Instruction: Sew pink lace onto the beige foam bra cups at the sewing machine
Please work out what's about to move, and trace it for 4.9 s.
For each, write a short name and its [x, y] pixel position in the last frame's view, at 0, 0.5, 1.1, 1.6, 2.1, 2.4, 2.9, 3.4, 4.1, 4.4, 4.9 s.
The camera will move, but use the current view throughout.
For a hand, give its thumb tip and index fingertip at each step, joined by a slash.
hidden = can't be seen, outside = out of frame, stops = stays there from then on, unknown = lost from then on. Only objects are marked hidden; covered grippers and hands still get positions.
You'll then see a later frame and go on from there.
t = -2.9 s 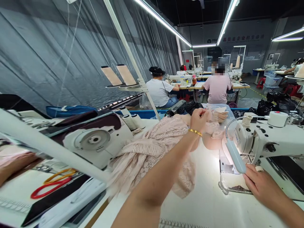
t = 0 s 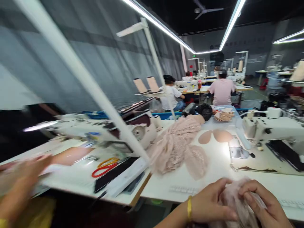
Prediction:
black-handled scissors: hidden hidden [258, 190] [250, 178] [262, 174] [291, 178] stops
pink lace piece with mesh: [240, 201] [242, 177] [234, 176] [235, 173] [232, 175] [233, 176] [226, 174] [229, 187] [229, 185] [228, 183] [229, 181]
pink lace piece with mesh: hidden [226, 196] [216, 200] [224, 204] [207, 190] [193, 155] stops
left hand: outside/[242, 207] [232, 184]/[232, 195] [229, 175]/[230, 171] [241, 179]/[241, 172] [212, 158]/[214, 152] [226, 165]/[224, 153] [236, 198]/[231, 193] [226, 173]/[225, 167] [227, 163]/[228, 165] [229, 161]/[227, 163] [224, 132]/[223, 131]
right hand: [244, 193]/[240, 198] [270, 159]/[265, 154] [254, 179]/[256, 185] [255, 183]/[246, 173] [260, 178]/[260, 173] [262, 180]/[260, 168] [261, 181]/[256, 176] [235, 172]/[235, 175] [235, 168]/[233, 172] [236, 164]/[239, 170] [236, 163]/[234, 166]

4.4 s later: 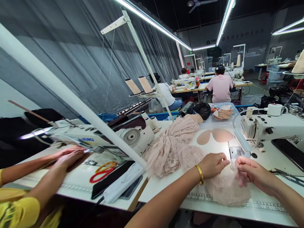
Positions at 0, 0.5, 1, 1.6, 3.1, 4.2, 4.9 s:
pink lace piece with mesh: [228, 187] [228, 185] [241, 189] [234, 174] [221, 152] [221, 144] [223, 147]
beige foam bra cup: [222, 135] [224, 134] [228, 182] [233, 165] [241, 158] [240, 159] [236, 156]
left hand: [228, 162]/[226, 164] [223, 131]/[222, 130] [219, 174]/[216, 172] [221, 167]/[221, 165] [240, 168]/[237, 167] [240, 157]/[240, 156] [233, 161]/[237, 159]
right hand: [236, 166]/[239, 171] [235, 164]/[234, 167] [238, 160]/[235, 170] [246, 169]/[245, 170] [252, 168]/[243, 169] [251, 163]/[247, 166] [243, 160]/[240, 157]

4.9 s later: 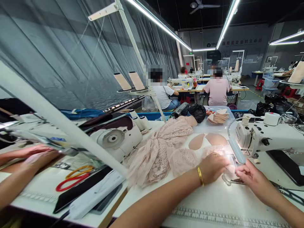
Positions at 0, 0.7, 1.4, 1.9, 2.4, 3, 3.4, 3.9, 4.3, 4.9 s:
pink lace piece with mesh: [216, 155] [226, 189] [228, 194] [232, 190] [241, 201] [231, 191] [232, 192] [230, 186] [240, 200] [248, 194]
beige foam bra cup: [230, 168] [233, 201] [240, 200] [240, 199] [249, 215] [238, 198] [238, 198] [235, 192] hidden hidden
left hand: [226, 171]/[231, 169] [223, 189]/[223, 179] [222, 181]/[227, 178] [238, 193]/[238, 180] [248, 210]/[250, 198] [227, 180]/[232, 177] [226, 176]/[231, 174] [230, 175]/[233, 172] [230, 209]/[228, 212] [238, 190]/[243, 197]
right hand: [237, 171]/[234, 166] [243, 197]/[238, 178] [244, 201]/[246, 179] [251, 200]/[251, 181] unknown

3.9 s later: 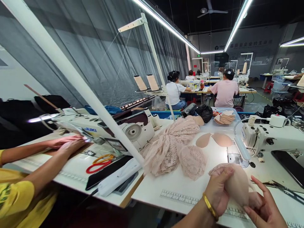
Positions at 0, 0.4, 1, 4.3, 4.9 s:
pink lace piece with mesh: [234, 181] [243, 193] [251, 187] [238, 162] [238, 162]
beige foam bra cup: [238, 186] hidden hidden [245, 168] [241, 166]
left hand: [234, 169]/[237, 168] [233, 201]/[231, 203] [242, 186]/[245, 192] [230, 187]/[235, 171] [228, 168]/[238, 170]
right hand: [248, 201]/[250, 177] [246, 175]/[243, 181] [249, 170]/[241, 172] [255, 170]/[250, 171] [249, 168]/[242, 165]

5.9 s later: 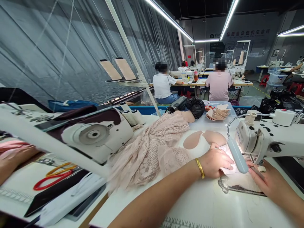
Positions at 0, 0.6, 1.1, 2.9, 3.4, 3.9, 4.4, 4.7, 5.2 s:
pink lace piece with mesh: [228, 160] [229, 160] [229, 161] [216, 151] stops
pink lace piece with mesh: [174, 160] [174, 160] [174, 160] [187, 183] [189, 188] [192, 211] [206, 214] [213, 208] [214, 208]
beige foam bra cup: [231, 165] [231, 165] [232, 168] [225, 149] stops
left hand: [226, 171]/[231, 173] [228, 173]/[235, 173] [226, 175]/[229, 172] [185, 214]/[188, 195] [175, 210]/[178, 209] [183, 209]/[186, 190] [209, 186]/[203, 174] [199, 147]/[197, 141] [199, 144]/[197, 139]
right hand: [250, 170]/[243, 164] [249, 172]/[244, 167] [250, 174]/[244, 172] [237, 200]/[229, 194] [184, 175]/[184, 169] [187, 212]/[194, 210] [228, 211]/[238, 212] [231, 179]/[232, 182] [233, 178]/[232, 177]

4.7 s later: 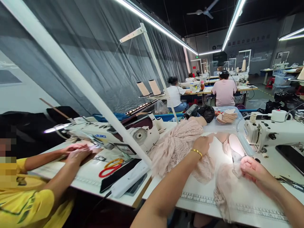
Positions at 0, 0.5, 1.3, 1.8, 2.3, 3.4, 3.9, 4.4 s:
pink lace piece with mesh: [229, 189] [229, 189] [224, 201] [219, 154] [219, 155] [220, 153] [220, 148] [220, 144]
beige foam bra cup: [209, 138] [210, 138] [226, 184] [231, 168] [240, 165] [243, 166] [242, 167] [240, 158]
left hand: [212, 144]/[210, 139] [212, 142]/[210, 138] [240, 184]/[240, 169] [231, 184]/[225, 177] [236, 170]/[233, 172] [243, 168]/[239, 168] [243, 164]/[242, 162] [237, 155]/[239, 155]
right hand: [241, 163]/[242, 168] [242, 163]/[242, 164] [241, 176]/[239, 172] [243, 171]/[238, 172] [253, 172]/[242, 173] [252, 169]/[246, 170] [253, 165]/[248, 167] [252, 164]/[249, 167]

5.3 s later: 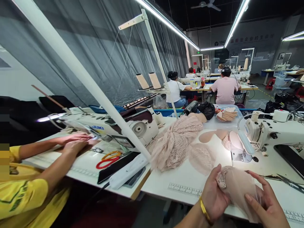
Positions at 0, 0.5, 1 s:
pink lace piece with mesh: [235, 185] [236, 184] [236, 172]
beige foam bra cup: [241, 189] [242, 188] [245, 182]
left hand: [224, 166]/[233, 170] [233, 169]/[236, 168] [240, 176]/[244, 171]

